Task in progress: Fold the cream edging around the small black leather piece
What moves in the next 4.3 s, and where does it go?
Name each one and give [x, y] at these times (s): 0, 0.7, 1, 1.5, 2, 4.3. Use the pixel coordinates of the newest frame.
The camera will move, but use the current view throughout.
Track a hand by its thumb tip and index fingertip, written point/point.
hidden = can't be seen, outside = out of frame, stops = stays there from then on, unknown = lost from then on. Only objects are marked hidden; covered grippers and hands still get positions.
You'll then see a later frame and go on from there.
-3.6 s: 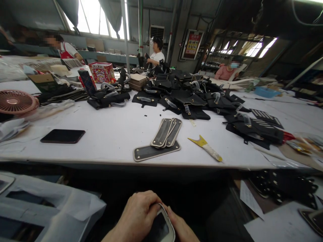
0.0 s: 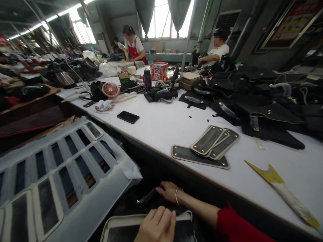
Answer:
black leather piece with cream edging: [149, 230] [147, 238] [134, 241] [125, 241] outside outside
left hand: [169, 215]/[171, 220] [132, 226]/[135, 212] [116, 229]/[124, 219] [115, 230]/[123, 221] [101, 241]/[110, 218] [99, 236]/[118, 213]
right hand: [156, 188]/[159, 190] [148, 211]/[143, 207] [137, 211]/[146, 218] [130, 223]/[128, 223] [107, 224]/[115, 232] outside

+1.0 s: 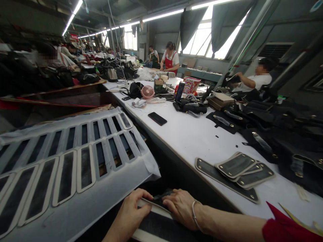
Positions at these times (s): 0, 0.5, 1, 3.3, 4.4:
black leather piece with cream edging: [159, 225] [150, 222] [140, 219] [137, 219] [154, 214]
left hand: [147, 207]/[152, 202] [145, 208]/[150, 203] [140, 209]/[145, 195] [131, 206]/[142, 197] [139, 202]/[145, 193]
right hand: [163, 200]/[166, 212] [156, 208]/[150, 209] [142, 199]/[142, 210] [136, 225]/[133, 217] [169, 205]/[163, 201]

